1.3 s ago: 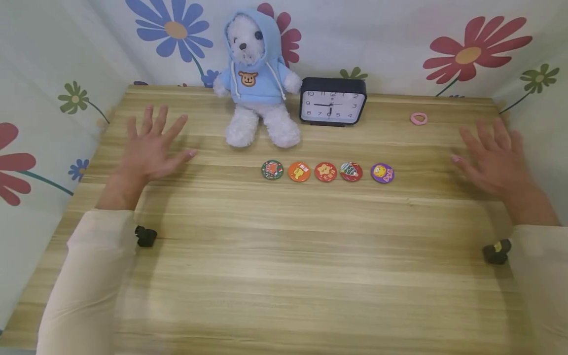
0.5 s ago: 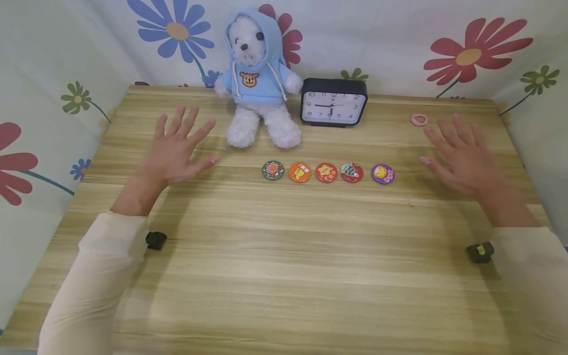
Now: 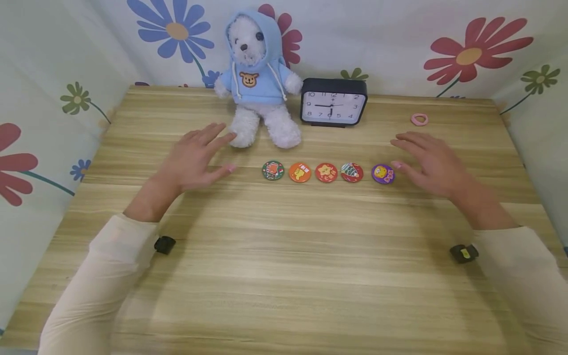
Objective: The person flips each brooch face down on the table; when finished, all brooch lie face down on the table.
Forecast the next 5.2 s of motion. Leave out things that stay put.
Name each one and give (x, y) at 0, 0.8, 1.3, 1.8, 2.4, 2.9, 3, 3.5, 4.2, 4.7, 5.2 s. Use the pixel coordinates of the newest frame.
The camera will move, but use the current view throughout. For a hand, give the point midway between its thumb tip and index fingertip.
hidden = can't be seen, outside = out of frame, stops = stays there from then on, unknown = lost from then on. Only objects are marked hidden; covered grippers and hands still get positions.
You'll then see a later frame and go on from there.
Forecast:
left hand: (231, 151) (250, 164) (256, 168) (259, 170) stops
right hand: (383, 154) (333, 167) (305, 166) (289, 163) (278, 165) (280, 175) (279, 175) (275, 174) (272, 170) stops

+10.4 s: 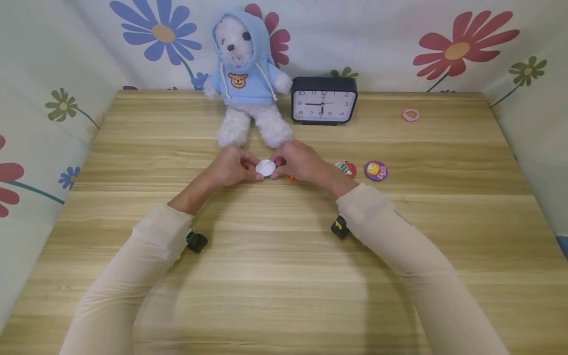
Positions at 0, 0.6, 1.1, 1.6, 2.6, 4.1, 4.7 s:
left hand: (257, 172) (256, 172) (257, 171) (258, 168) (280, 172) (286, 175) (285, 172)
right hand: (266, 172) (267, 172) (266, 172) (271, 167) (295, 168) stops

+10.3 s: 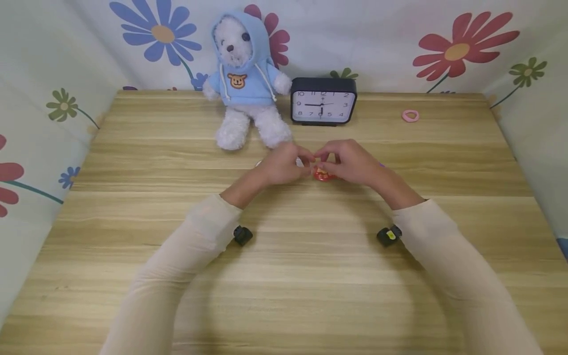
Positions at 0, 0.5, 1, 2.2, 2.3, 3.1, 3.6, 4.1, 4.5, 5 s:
red brooch with yellow star: (323, 173) (324, 172) (324, 171) (323, 169) (324, 169) (323, 168) (325, 167) (326, 166) (327, 163) (330, 161)
right hand: (311, 163) (324, 171) (321, 175) (322, 173) (322, 173) (323, 171) (324, 170) (327, 167) stops

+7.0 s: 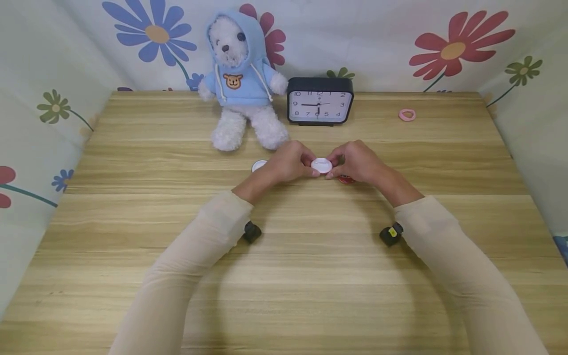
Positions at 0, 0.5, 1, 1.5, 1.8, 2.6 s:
left hand: (311, 171) (310, 170) (310, 170) (317, 164) (329, 171) (339, 179)
right hand: (320, 171) (320, 169) (321, 170) (332, 166) (342, 168) (345, 175)

